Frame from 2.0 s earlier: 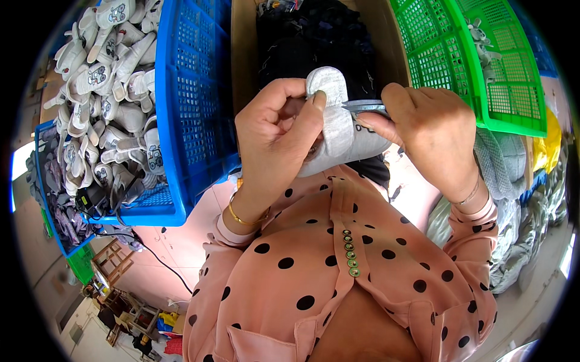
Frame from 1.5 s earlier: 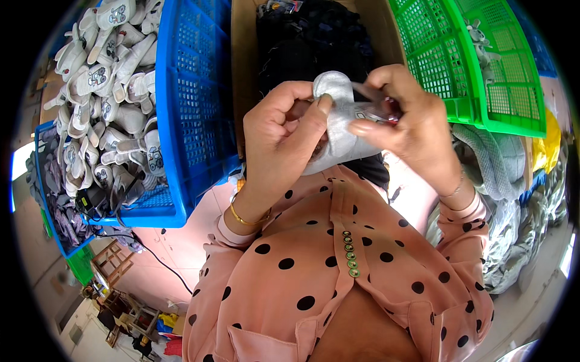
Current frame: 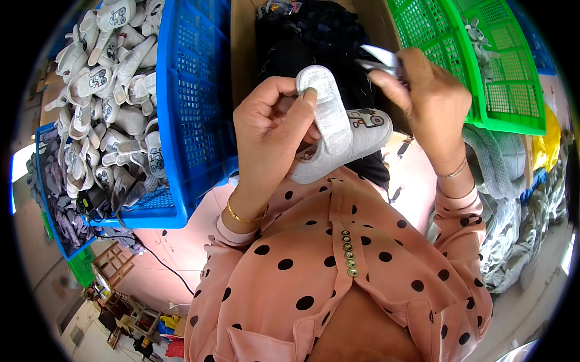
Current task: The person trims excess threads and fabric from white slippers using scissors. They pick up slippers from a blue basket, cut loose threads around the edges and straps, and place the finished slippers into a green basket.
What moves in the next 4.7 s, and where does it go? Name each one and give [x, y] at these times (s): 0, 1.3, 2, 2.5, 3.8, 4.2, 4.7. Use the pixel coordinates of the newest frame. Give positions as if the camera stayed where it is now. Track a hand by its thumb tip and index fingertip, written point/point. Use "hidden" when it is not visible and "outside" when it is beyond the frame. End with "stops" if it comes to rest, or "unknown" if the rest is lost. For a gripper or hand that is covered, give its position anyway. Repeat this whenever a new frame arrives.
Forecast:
white slipper with tractor print: [343, 136] [345, 132] [335, 130] [335, 140] [322, 157] [322, 148] [323, 150]
metal thread snips: [385, 63] [376, 80] [382, 93] [367, 104] [329, 116] [354, 112] [347, 145]
left hand: [314, 95]/[314, 94] [324, 92]/[324, 89] [296, 93]/[302, 94] [336, 134]/[340, 126] [323, 160]/[324, 153] [318, 157]/[322, 150] [317, 149]/[317, 145]
right hand: [368, 81]/[410, 78] [357, 79]/[365, 59] [359, 105]/[355, 91] [349, 113]/[349, 107] [322, 120]/[324, 121] [343, 119]/[351, 114] [346, 155]/[368, 149]

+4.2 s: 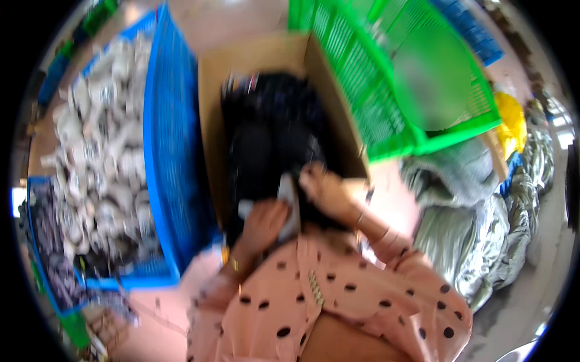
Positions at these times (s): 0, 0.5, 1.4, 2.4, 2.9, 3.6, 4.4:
white slipper with tractor print: [286, 210] [287, 212] [288, 214] [290, 212] [287, 216] [298, 208] [289, 208]
metal thread snips: [308, 174] [306, 203] [298, 207] [299, 206] [291, 179] [323, 187] [298, 175]
left hand: [285, 218]/[287, 212] [282, 212]/[281, 208] [286, 212]/[285, 207] [284, 210]/[282, 206] [259, 192]/[263, 193] [287, 202]/[283, 199] [290, 206]/[296, 196]
right hand: [300, 183]/[307, 176] [307, 212]/[324, 203] [305, 212]/[318, 204] [310, 212]/[318, 202] [286, 191]/[293, 171] [316, 194]/[303, 173] [294, 179]/[291, 166]

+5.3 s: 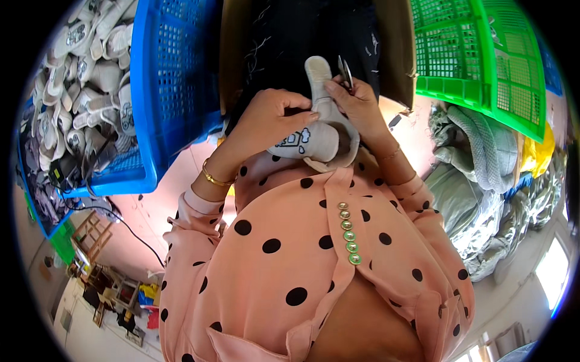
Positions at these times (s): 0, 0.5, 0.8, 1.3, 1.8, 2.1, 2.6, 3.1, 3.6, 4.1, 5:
white slipper with tractor print: [319, 136] [321, 141] [324, 144] [328, 146] [328, 146] [329, 143] [324, 133] [314, 142] [313, 144] stops
metal thread snips: [346, 75] [336, 110] [333, 111] [334, 115] [354, 107] [359, 80] [349, 71] [347, 109] [344, 112] stops
left hand: [313, 118]/[309, 114] [314, 120]/[312, 114] [316, 123]/[313, 115] [315, 126]/[314, 118] [315, 128]/[316, 119] [321, 117]/[321, 113] [327, 101]/[325, 102] [315, 100]/[316, 103] [312, 101]/[315, 105] [310, 105]/[313, 108] [311, 107]/[312, 112]
right hand: [327, 83]/[325, 91] [334, 122]/[363, 113] [332, 121]/[358, 114] [339, 125]/[364, 121] [344, 119]/[369, 111] [335, 92]/[335, 94] [334, 80]/[336, 89] [336, 119]/[366, 115] [335, 121]/[365, 120] [332, 120]/[361, 118] [336, 123]/[362, 123]

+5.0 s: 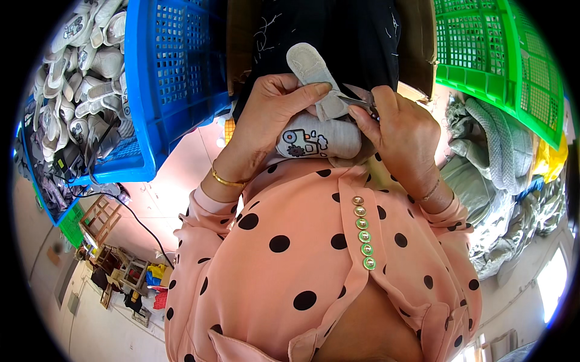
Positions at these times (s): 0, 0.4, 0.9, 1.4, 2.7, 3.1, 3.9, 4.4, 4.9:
white slipper with tractor print: [324, 133] [325, 134] [326, 134] [326, 135] [343, 125] [346, 128] [345, 125] stops
metal thread snips: [361, 100] [361, 99] [364, 97] [358, 100] [380, 72] [372, 69] [369, 68] [369, 69] [378, 33]
left hand: [323, 89]/[325, 94] [325, 88]/[329, 94] [325, 88]/[330, 93] [327, 90]/[330, 93] [345, 82]/[350, 82] [344, 83]/[350, 88] [343, 80]/[350, 87] [346, 78]/[351, 85] [349, 83]/[351, 84]
right hand: [351, 108]/[380, 110] [351, 109]/[379, 109] [352, 108]/[380, 104] [358, 113]/[391, 111] [364, 87]/[397, 73] [371, 85]/[408, 78] [367, 83]/[399, 79] [367, 83]/[402, 75] [371, 55]/[380, 55]

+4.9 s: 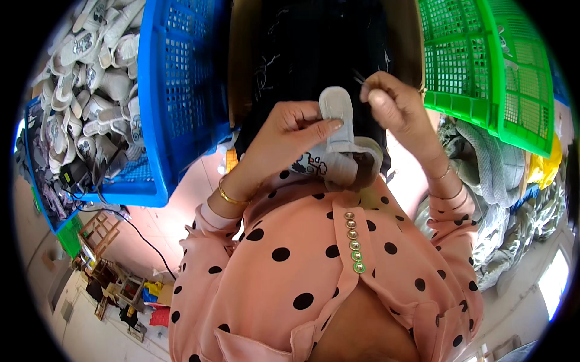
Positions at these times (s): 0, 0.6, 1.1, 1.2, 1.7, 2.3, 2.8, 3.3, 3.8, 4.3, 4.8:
white slipper with tractor print: [335, 161] [334, 116] [336, 120] [341, 122] [338, 126] [338, 123] [336, 123] [335, 123] [339, 125] [336, 113] [341, 103]
metal thread snips: [362, 80] [351, 97] [361, 96] [363, 94] [385, 73] [379, 75] [355, 84] [370, 66] [367, 65] [376, 52] [372, 74]
left hand: [336, 128]/[339, 127] [324, 101]/[327, 95] [328, 96]/[329, 91] [331, 94]/[331, 92] [331, 82]/[331, 78] [336, 78]/[335, 80] [328, 77]/[330, 79] [320, 78]/[321, 78] [348, 95]/[351, 84] [332, 83]/[324, 70] [339, 65]/[331, 75]
right hand: [355, 103]/[364, 99] [335, 92]/[338, 95] [345, 92]/[351, 89] [345, 91]/[352, 88] [367, 78]/[361, 88] [361, 82]/[379, 79] [355, 94]/[380, 90] [354, 77]/[371, 74] [353, 68]/[343, 77] [361, 59]/[359, 81] [359, 78]/[367, 61]

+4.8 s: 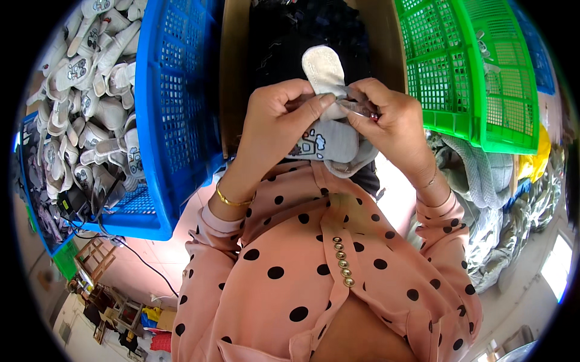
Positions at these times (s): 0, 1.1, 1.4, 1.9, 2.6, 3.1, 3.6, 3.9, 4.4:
white slipper with tractor print: [331, 138] [340, 116] [355, 94] [400, 103] [374, 105] [366, 120] [363, 123] [366, 130] [371, 126]
metal thread snips: [359, 107] [440, 38] [461, 51] [470, 50] [471, 60] [459, 43] [418, 68] stops
left hand: [328, 101]/[321, 110] [331, 74]/[329, 76] [341, 64]/[336, 54] [382, 101]/[378, 66] [367, 88]/[369, 66] [356, 88]/[360, 64] [362, 78]/[365, 57] [364, 89]/[369, 69] [366, 93]/[354, 96]
right hand: [347, 111]/[354, 94] [401, 25]/[408, 8] [416, 32]/[430, 13] [428, 44]/[412, 25] [432, 45]/[444, 34] [432, 31]/[446, 30] [401, 83]/[447, 84] [402, 84]/[445, 83] [411, 86]/[449, 83]

